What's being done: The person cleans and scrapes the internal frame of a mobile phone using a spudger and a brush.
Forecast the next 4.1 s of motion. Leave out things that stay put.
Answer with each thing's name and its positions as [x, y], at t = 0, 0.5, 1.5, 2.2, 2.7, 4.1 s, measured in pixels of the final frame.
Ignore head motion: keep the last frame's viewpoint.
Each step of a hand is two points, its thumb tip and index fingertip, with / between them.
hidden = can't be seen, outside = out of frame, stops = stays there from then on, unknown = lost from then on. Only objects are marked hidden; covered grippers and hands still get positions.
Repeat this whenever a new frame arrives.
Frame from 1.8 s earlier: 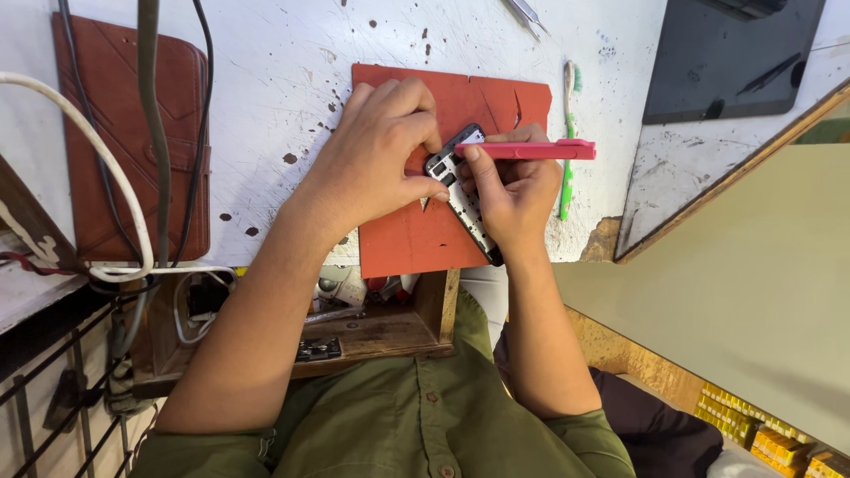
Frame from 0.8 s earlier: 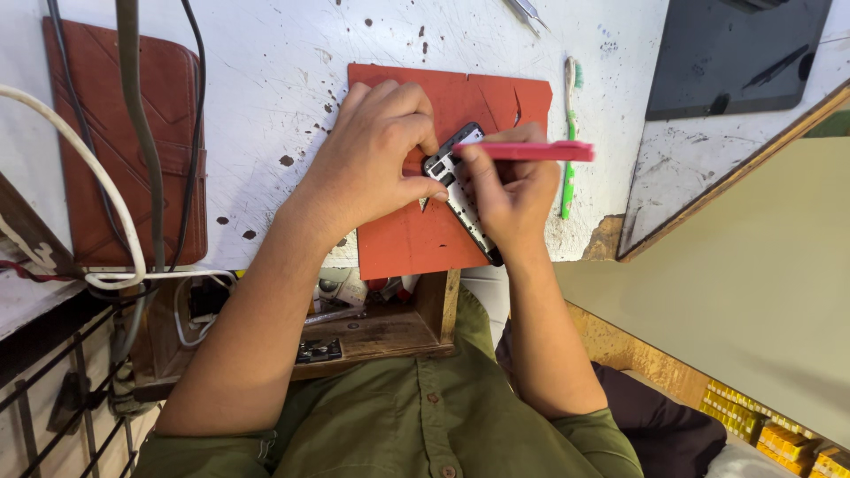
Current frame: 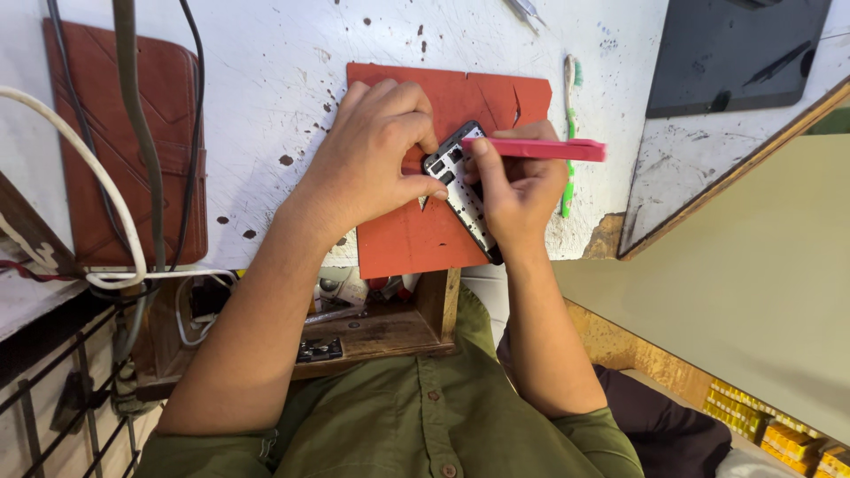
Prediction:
right hand: [483, 139]/[500, 144] [479, 138]/[492, 143] [485, 132]/[503, 137] [500, 126]/[518, 134] [493, 134]/[510, 130] [488, 136]/[508, 140]

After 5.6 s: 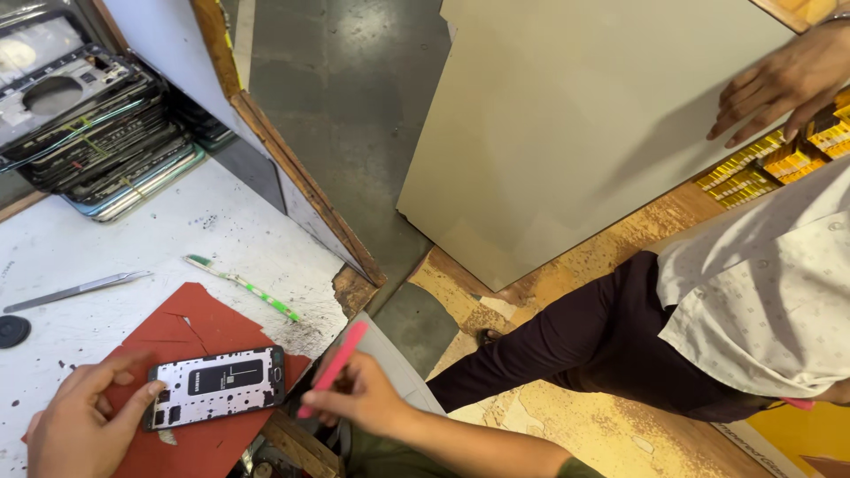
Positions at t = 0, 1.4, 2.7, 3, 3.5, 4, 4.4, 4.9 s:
phone frame: [216, 388] [218, 371] [75, 457] [128, 448] [139, 443] [215, 381] [218, 378] [214, 372]
pink spudger tool: [333, 369] [362, 353] [264, 318] [246, 333] [294, 264] [328, 285] [392, 293] [284, 341]
green and white toothbrush: [246, 288] [246, 288] [229, 310] [221, 347] [270, 267] [267, 278] stops
left hand: [157, 392]/[141, 368] [284, 406]/[286, 403] [34, 454]/[25, 439] [72, 453]/[76, 428] [71, 452]/[72, 430] [176, 362]/[155, 344] [279, 408]/[157, 415] [238, 428]/[140, 392]
right hand: [313, 394]/[321, 386] [331, 378]/[337, 368] [255, 333]/[256, 334] [254, 341]/[230, 324] [290, 275]/[292, 265] [315, 278]/[306, 289] [396, 278]/[380, 299] [262, 369]/[264, 354]

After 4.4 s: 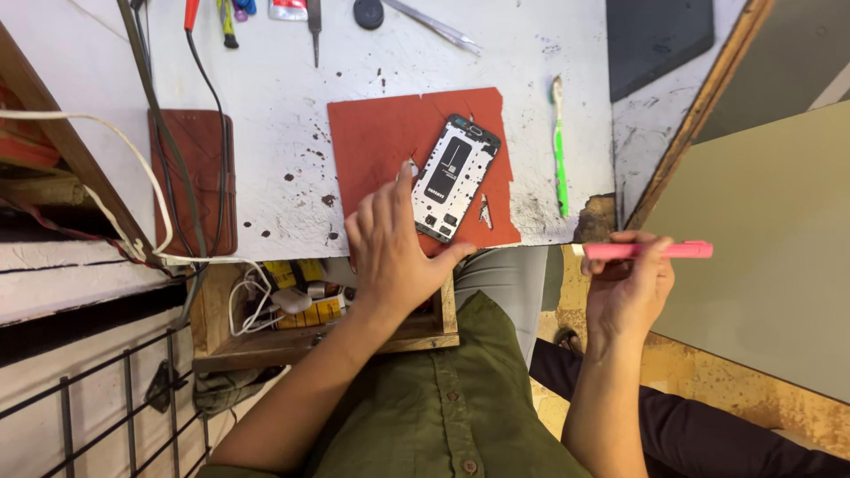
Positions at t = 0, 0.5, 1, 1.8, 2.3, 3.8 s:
phone frame: [454, 178] [447, 169] [446, 157] [440, 165] [441, 163] [459, 165]
pink spudger tool: [645, 250] [530, 200] [463, 165] [500, 121] [508, 115] [573, 154]
green and white toothbrush: [559, 146] [559, 146] [559, 146] [559, 146] [559, 146] [553, 127]
left hand: [472, 247]/[403, 165] [424, 228]/[391, 130] [413, 220]/[388, 178] [410, 215]/[386, 178] [408, 213]/[385, 178] [387, 153]/[379, 142]
right hand: [670, 242]/[624, 242] [488, 205]/[499, 193] [423, 181]/[433, 170] [458, 125]/[472, 121] [464, 120]/[473, 118] [572, 150]/[575, 163]

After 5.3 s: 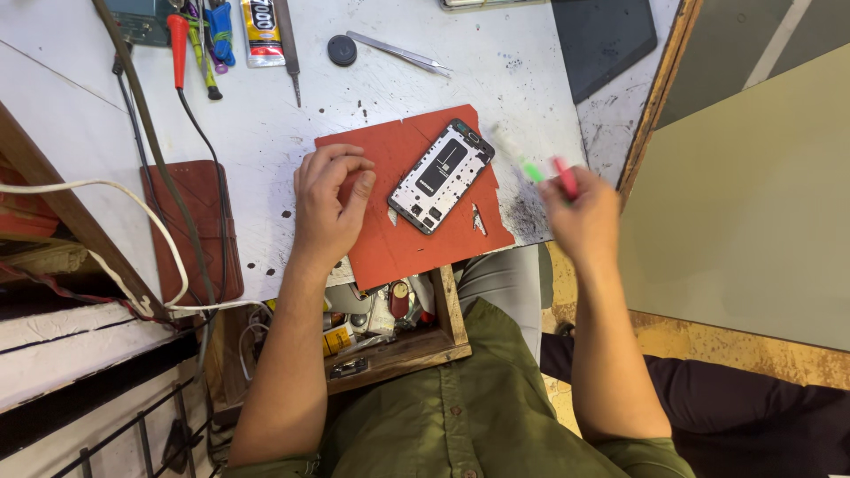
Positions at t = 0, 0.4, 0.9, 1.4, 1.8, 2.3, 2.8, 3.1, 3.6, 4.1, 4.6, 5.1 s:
phone frame: [441, 175] [441, 175] [434, 176] [437, 173] [437, 173] [428, 168] [435, 188] [429, 200] [407, 209] stops
pink spudger tool: [567, 179] [531, 164] [582, 148] [546, 203] [521, 270] [553, 273] [554, 270] [561, 267] [560, 281] [554, 265] [542, 229] [518, 201]
green and white toothbrush: [530, 169] [494, 155] [521, 149] stops
metal tweezers: [398, 53] [398, 53] [398, 53] [398, 53] [398, 53] [398, 53] [398, 53] [398, 53] [385, 81] [478, 237] [478, 209] [449, 191]
left hand: [375, 174]/[369, 172] [374, 174]/[368, 172] [404, 215]/[380, 171] [394, 194]/[377, 169] [389, 196]/[383, 172] [424, 209]/[390, 137] [416, 230]/[399, 130] [410, 244]/[395, 162] [413, 91]/[423, 77] [472, 219]/[480, 214] [387, 206]/[370, 182] [385, 207]/[378, 202]
right hand: [544, 183]/[550, 189] [514, 172]/[522, 178] [563, 144]/[547, 150] [532, 195]/[526, 200] [505, 273]/[513, 248] [527, 270]/[541, 254] [536, 269]/[539, 255] [540, 267]/[541, 256] [557, 269]/[541, 289] [549, 265]/[531, 244] [506, 219]/[510, 209] [486, 199]/[485, 191]

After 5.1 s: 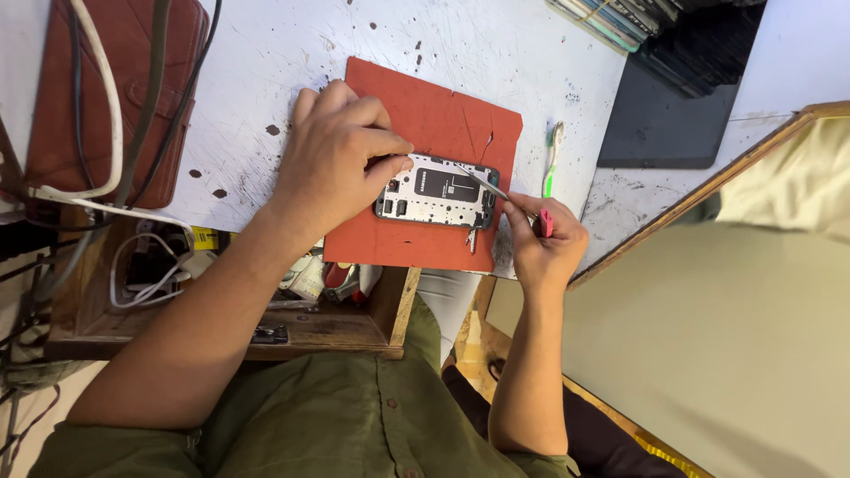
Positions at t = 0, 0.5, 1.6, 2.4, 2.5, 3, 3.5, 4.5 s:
pink spudger tool: [545, 224] [548, 210] [528, 208] [525, 209] [520, 211] [524, 213] [510, 207] [521, 209]
metal tweezers: [487, 185] [484, 182] [471, 185] [472, 182] [468, 182] [473, 185] [461, 179] [468, 180]
right hand: [510, 206]/[515, 198] [507, 200]/[512, 191] [489, 198]/[495, 190] stops

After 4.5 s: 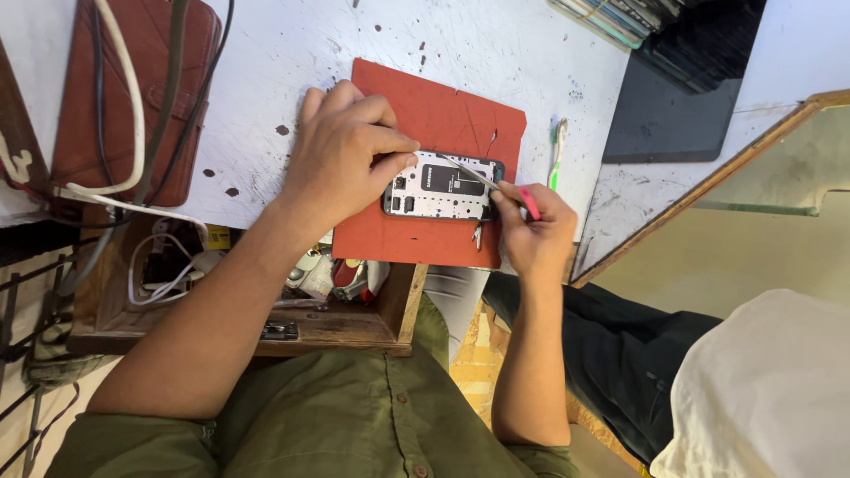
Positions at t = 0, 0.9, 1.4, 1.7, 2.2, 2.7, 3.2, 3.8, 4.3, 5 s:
pink spudger tool: [529, 204] [521, 202] [515, 203] [511, 203] [538, 204] [553, 206] [586, 195] [544, 184] stops
green and white toothbrush: [556, 159] [556, 159] [556, 159] [556, 159] [556, 159] [556, 159] [556, 159] [565, 170] [495, 178] [489, 188]
metal tweezers: [475, 175] [477, 175] [472, 174] [467, 173] [491, 179] [498, 179] [537, 153] [548, 152] stops
left hand: [415, 162]/[412, 153] [411, 163]/[405, 151] [409, 162]/[403, 154] [414, 162]/[409, 153] [411, 162]/[407, 152] [411, 163]/[409, 155] [413, 162]/[406, 154] [410, 162]/[405, 153] [397, 163]/[387, 170] [391, 163]/[382, 165]
right hand: [497, 195]/[505, 190] [497, 192]/[504, 183] [493, 191]/[504, 189] [491, 190]/[503, 198] [501, 193]/[509, 189] [514, 194]/[522, 186] [538, 175]/[539, 170] [561, 189]/[573, 178] [503, 203]/[503, 182] [495, 197]/[496, 199]

